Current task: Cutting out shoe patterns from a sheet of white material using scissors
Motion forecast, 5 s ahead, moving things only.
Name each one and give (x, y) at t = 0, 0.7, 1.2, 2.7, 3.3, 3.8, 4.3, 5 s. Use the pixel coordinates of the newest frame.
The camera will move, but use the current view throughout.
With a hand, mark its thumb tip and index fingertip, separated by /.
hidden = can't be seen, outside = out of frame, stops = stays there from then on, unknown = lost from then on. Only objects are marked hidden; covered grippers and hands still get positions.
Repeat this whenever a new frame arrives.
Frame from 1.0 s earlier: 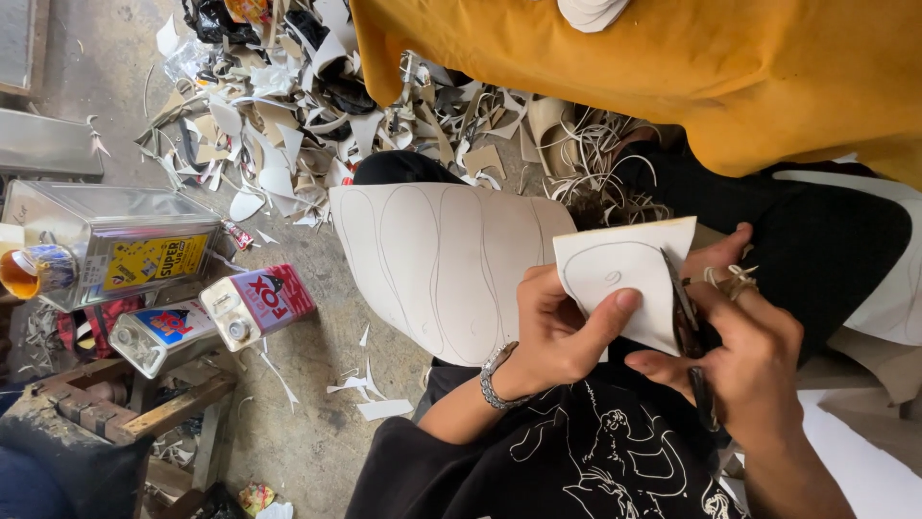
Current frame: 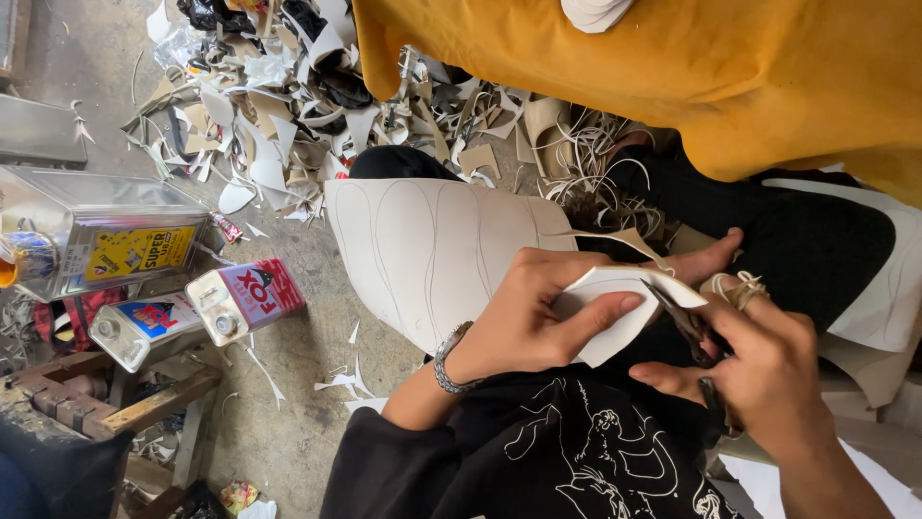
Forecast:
white insole-shaped piece: (612, 300) (599, 312) (574, 291) (519, 266) (522, 234) (524, 236) (548, 244) (539, 246)
dark metal scissors: (699, 343) (720, 349) (683, 343) (705, 349) (702, 352) (705, 351) (706, 351) (681, 355)
left hand: (636, 299)/(636, 301) (567, 300)/(578, 313) (646, 278)/(718, 253) (632, 314)/(659, 295) (613, 290)/(607, 324) (618, 302)/(625, 303) (633, 316)/(656, 292) (587, 286)/(563, 326)
right hand: (632, 374)/(685, 293) (644, 372)/(704, 313) (630, 356)/(660, 298) (641, 385)/(704, 320) (645, 389)/(689, 322) (641, 385)/(698, 320) (637, 386)/(707, 333) (618, 389)/(670, 327)

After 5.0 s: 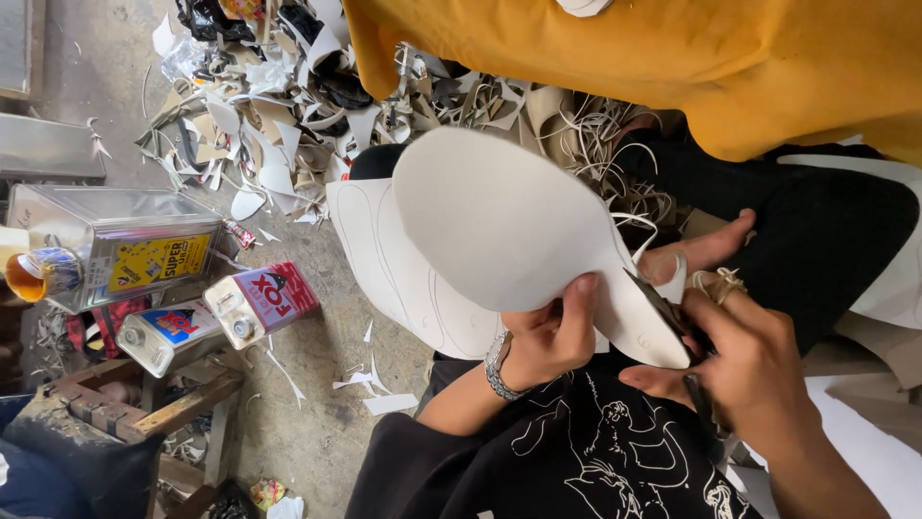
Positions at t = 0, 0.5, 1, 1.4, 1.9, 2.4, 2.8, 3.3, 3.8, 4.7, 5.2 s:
white insole-shaped piece: (533, 238) (545, 243) (557, 221) (562, 229) (563, 242) (572, 243) (578, 240) (586, 247) (608, 222) (602, 242) (612, 237)
dark metal scissors: (686, 343) (682, 345) (673, 339) (670, 343) (670, 352) (677, 355) (684, 345) (686, 344) (692, 335) (683, 333) (690, 322)
left hand: (582, 276)/(561, 318) (599, 283)/(578, 324) (596, 272)/(561, 322) (603, 279)/(570, 328) (619, 291)/(585, 342) (628, 297)/(604, 337) (627, 302)/(619, 322) (640, 313)/(615, 344) (597, 283)/(587, 271) (616, 274)/(597, 319) (622, 271)/(592, 322)
right hand: (622, 379)/(674, 314) (621, 379)/(657, 288) (622, 393)/(652, 297) (624, 400)/(649, 300) (622, 404)/(641, 299) (631, 401)/(643, 301) (641, 400)/(654, 308) (636, 385)/(663, 306) (639, 380)/(675, 312) (628, 367)/(669, 309) (633, 358)/(677, 301)

